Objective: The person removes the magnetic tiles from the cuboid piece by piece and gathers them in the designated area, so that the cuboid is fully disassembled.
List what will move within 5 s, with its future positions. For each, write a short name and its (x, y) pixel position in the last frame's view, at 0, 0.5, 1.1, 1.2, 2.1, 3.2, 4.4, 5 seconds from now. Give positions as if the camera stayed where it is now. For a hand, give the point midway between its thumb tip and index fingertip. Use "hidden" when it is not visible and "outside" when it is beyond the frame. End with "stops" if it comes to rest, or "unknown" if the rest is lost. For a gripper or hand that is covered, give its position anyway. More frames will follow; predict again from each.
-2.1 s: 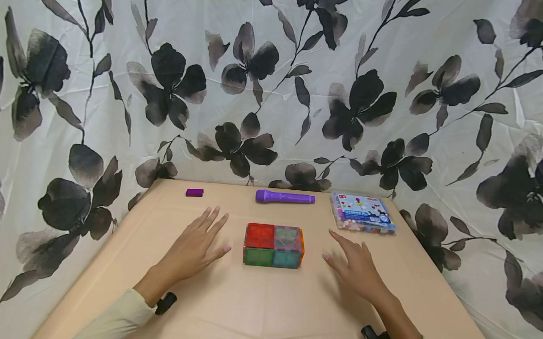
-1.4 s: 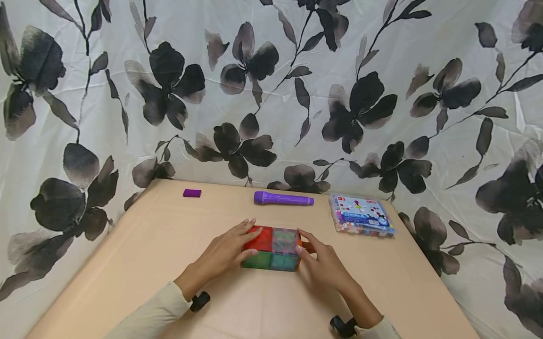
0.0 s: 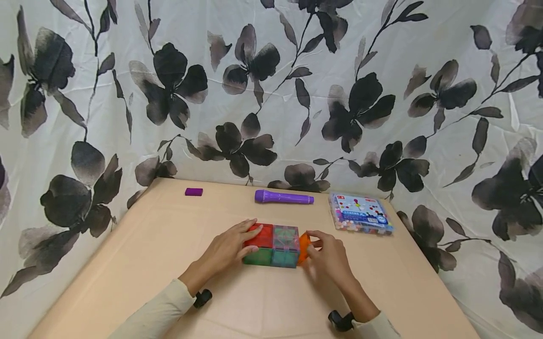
orange square magnetic tile: (304, 248) (311, 246) (324, 235) stops
pink square magnetic tile: (286, 237) (286, 237) (286, 237) (286, 237) (285, 237) (289, 230) (351, 240) (351, 239)
right hand: (307, 241) (321, 243) (335, 235) (334, 235) (292, 236) (299, 231) (360, 240) (341, 239)

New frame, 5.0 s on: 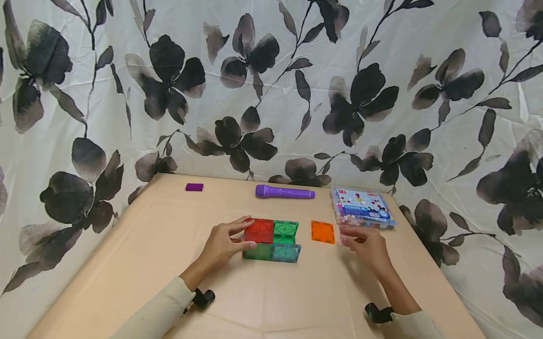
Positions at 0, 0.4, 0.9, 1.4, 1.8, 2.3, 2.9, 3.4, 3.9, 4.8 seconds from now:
blue square magnetic tile: (286, 253) (286, 253) (284, 253) (289, 249) (319, 238) (360, 233) (382, 240) (386, 241) stops
right hand: (342, 235) (292, 257) (282, 252) (297, 249) (328, 237) (370, 231) (390, 236) (392, 232) (315, 228) (288, 226)

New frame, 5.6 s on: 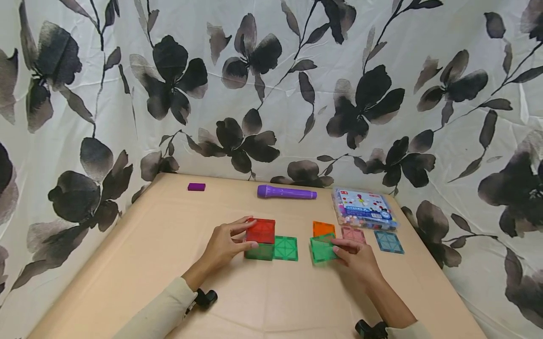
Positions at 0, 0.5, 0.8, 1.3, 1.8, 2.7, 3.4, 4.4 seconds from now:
green square magnetic tile: (323, 249) (330, 257) stops
green square magnetic tile: (286, 248) (286, 248) (286, 248) (286, 248) (286, 250) (328, 258) (365, 268) (365, 269)
right hand: (332, 246) (340, 259) (329, 254) (285, 253) (282, 255) (325, 263) (363, 276) (315, 256)

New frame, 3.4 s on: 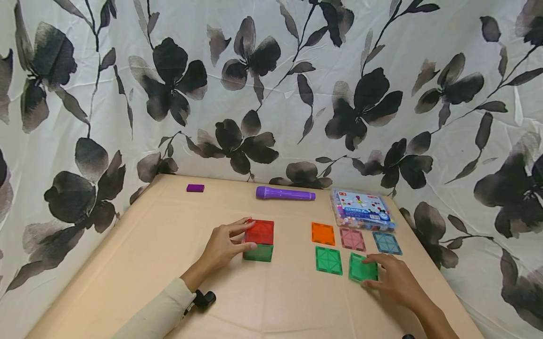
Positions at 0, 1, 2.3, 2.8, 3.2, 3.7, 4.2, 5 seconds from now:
red square magnetic tile: (260, 232) (260, 232) (260, 231) (259, 231) (260, 231) (267, 227) (298, 229) (356, 246)
right hand: (361, 277) (313, 257) (262, 231) (263, 231) (264, 230) (271, 227) (303, 230) (362, 249)

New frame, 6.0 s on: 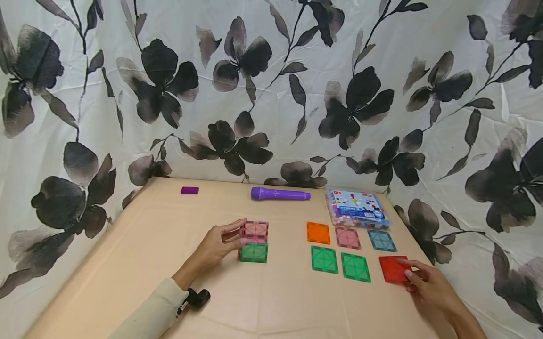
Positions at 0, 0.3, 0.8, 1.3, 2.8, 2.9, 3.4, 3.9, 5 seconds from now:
green square magnetic tile: (253, 252) (253, 252) (253, 252) (253, 252) (295, 260) (303, 266) (325, 290) (325, 298) (325, 298)
right hand: (404, 269) (401, 266) (329, 253) (271, 247) (305, 260) (313, 266) (338, 294) (346, 297) (266, 239)

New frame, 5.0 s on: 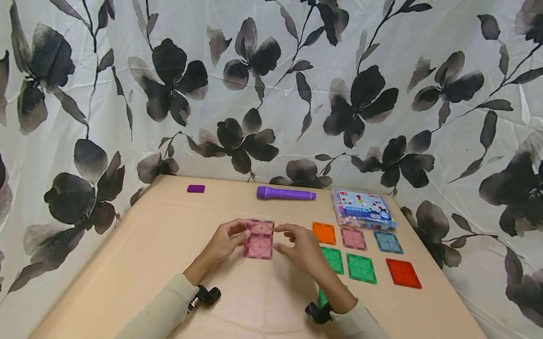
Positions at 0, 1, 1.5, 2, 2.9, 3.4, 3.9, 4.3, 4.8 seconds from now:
pink square magnetic tile: (262, 228) (263, 226) (278, 222) (302, 231) (352, 268) (374, 292) (377, 299) (376, 300) (364, 288)
right hand: (273, 239) (270, 223) (286, 222) (313, 233) (367, 275) (388, 298) (390, 305) (388, 309) (349, 282)

